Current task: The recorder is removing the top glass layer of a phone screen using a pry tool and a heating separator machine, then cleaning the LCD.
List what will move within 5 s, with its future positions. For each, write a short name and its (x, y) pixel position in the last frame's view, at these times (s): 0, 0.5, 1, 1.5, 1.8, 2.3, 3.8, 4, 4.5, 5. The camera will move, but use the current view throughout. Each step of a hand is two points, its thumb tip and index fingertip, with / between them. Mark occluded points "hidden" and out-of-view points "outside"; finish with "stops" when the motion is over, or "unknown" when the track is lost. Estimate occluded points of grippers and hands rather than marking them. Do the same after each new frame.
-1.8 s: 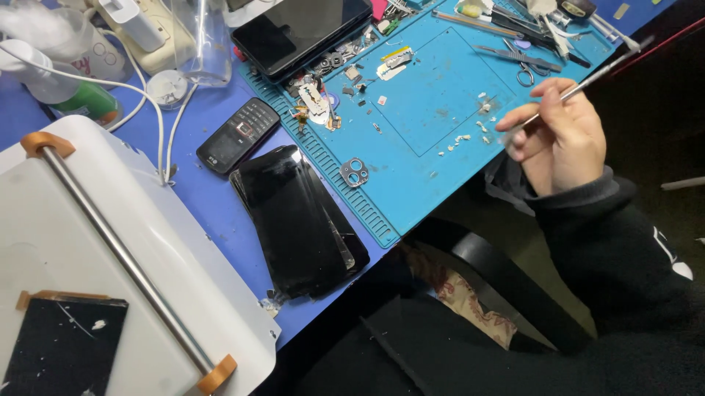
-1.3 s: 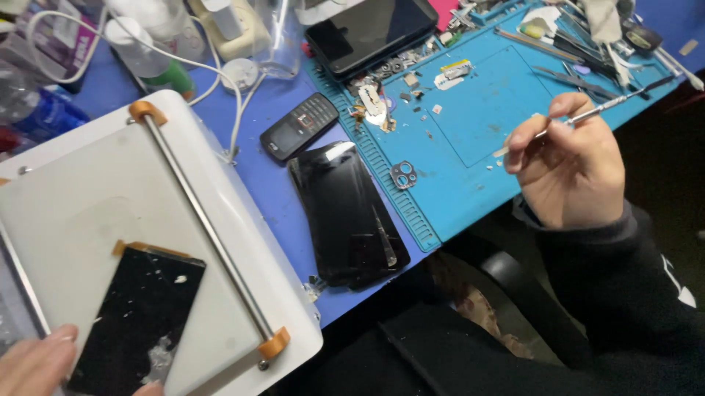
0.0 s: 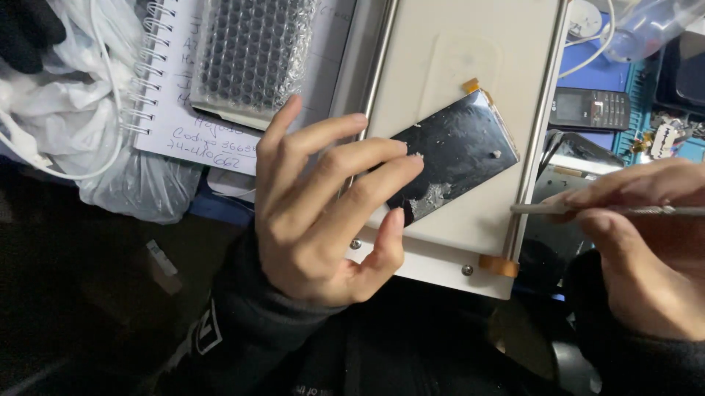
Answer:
thin metal scraper tool with flat blade: (630, 210) (608, 167) (552, 167) (546, 171) (547, 172) (547, 172) (547, 183) stops
left hand: (393, 214)/(405, 164) (379, 218)/(393, 176) (382, 209)/(393, 179) (373, 197)/(391, 179) (372, 196)/(390, 174) (372, 201)/(386, 178) (377, 204)/(384, 190) stops
right hand: (601, 205)/(616, 203) (599, 176)/(595, 170) (538, 165)/(555, 160) (534, 170)/(535, 167) (531, 172)/(527, 171) (536, 172)/(543, 166) (523, 179)/(524, 190) (522, 181)/(521, 194) (525, 184)/(535, 178) (526, 183)/(520, 183)

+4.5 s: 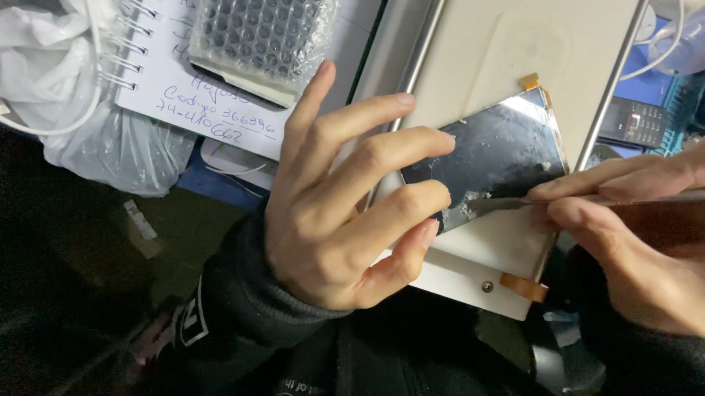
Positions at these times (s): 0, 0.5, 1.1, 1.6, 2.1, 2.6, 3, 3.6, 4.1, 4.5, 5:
thin metal scraper tool with flat blade: (606, 201) (605, 202) (601, 200) (593, 201) (595, 197) (608, 192) (621, 192) (618, 191) (624, 192) (605, 189) (601, 186)
left hand: (426, 217)/(431, 200) (428, 219)/(432, 201) (429, 213)/(441, 192) (431, 216)/(447, 187) (429, 217)/(442, 197) (434, 230)/(442, 197) (438, 232)/(438, 199) (425, 223)/(436, 196) (427, 222)/(436, 198) (426, 223)/(434, 199) (424, 221)/(437, 193)
right hand: (583, 200)/(597, 195) (584, 198)/(577, 197) (580, 206)/(563, 198) (567, 194)/(568, 195) (578, 192)/(567, 201) (578, 189)/(573, 196) (581, 188)/(571, 191) (581, 186)/(572, 194) (586, 184)/(583, 193) (572, 182)/(564, 188) (571, 183)/(568, 172)

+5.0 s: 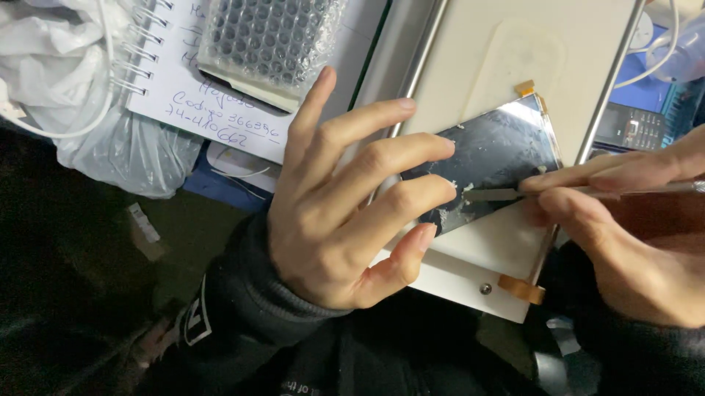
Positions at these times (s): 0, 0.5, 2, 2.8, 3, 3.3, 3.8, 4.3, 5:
thin metal scraper tool with flat blade: (599, 191) (603, 193) (613, 199) (602, 203) (615, 203) (603, 199) stops
left hand: (424, 222)/(437, 195) (423, 223)/(436, 195) (425, 223)/(429, 202) (425, 220)/(428, 208) (428, 222)/(431, 203) (426, 219)/(441, 186) (423, 217)/(442, 183) (400, 205)/(445, 173) (405, 209)/(446, 169)
right hand: (570, 189)/(567, 177) (567, 184)/(556, 193) (571, 191)/(559, 199) (567, 197)/(558, 204) (573, 196)/(564, 199) (568, 192)/(576, 194) (564, 193)/(559, 189) (560, 195)/(561, 195) (566, 189)/(587, 180)

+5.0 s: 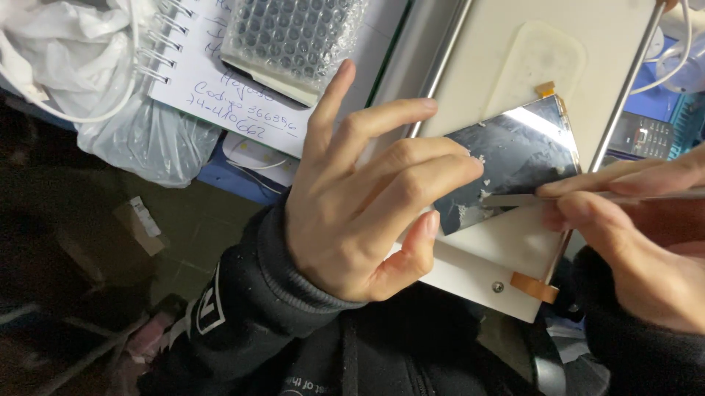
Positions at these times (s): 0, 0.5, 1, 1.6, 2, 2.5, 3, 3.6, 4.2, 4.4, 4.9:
thin metal scraper tool with flat blade: (616, 198) (614, 194) (612, 191) (622, 197) (615, 192) (620, 179) (617, 192) (636, 199) (619, 208) (630, 211) (628, 213)
left hand: (420, 201)/(465, 162) (418, 202)/(464, 162) (419, 204)/(461, 160) (419, 203)/(462, 159) (415, 202)/(456, 159) (419, 206)/(459, 159) (421, 203)/(459, 157) (422, 204)/(459, 161) (422, 208)/(456, 188) stops
right hand: (579, 191)/(601, 183) (569, 192)/(556, 189) (573, 190)/(585, 185) (582, 194)/(581, 195) (582, 184)/(589, 197) (572, 175)/(569, 183) (582, 178)/(579, 170) (602, 190)/(588, 203) (591, 201)/(576, 209) (589, 204)/(572, 215) (588, 209)/(599, 210)

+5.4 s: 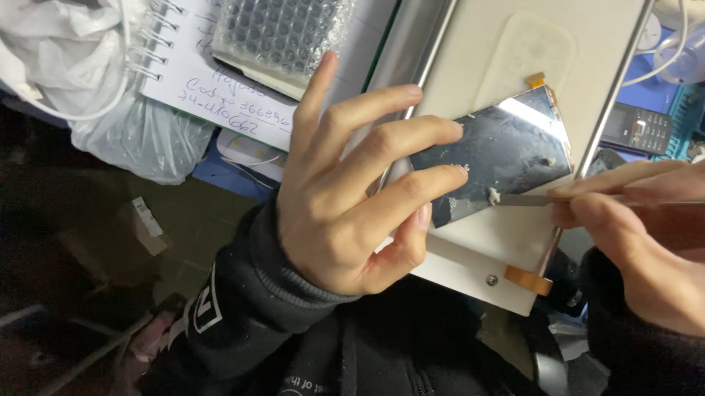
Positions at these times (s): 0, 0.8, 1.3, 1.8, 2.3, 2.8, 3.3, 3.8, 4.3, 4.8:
thin metal scraper tool with flat blade: (625, 200) (642, 205) (634, 199) (622, 207) (615, 206) (610, 206) (599, 206) (595, 207) (594, 208) (603, 208)
left hand: (414, 198)/(446, 179) (411, 198)/(446, 175) (414, 198)/(448, 175) (416, 187)/(458, 157) (421, 194)/(450, 144) (419, 191)/(451, 146) (418, 190)/(448, 145) (420, 193)/(452, 148) (422, 197)/(446, 173) (421, 197)/(440, 184)
right hand: (575, 198)/(567, 205) (603, 208)/(582, 216) (587, 196)/(577, 214) (575, 203)/(571, 214) (576, 196)/(558, 208) (577, 198)/(572, 215) (563, 208)/(552, 210) (570, 197)/(555, 203) (560, 201)/(561, 206) (566, 199)/(550, 206)

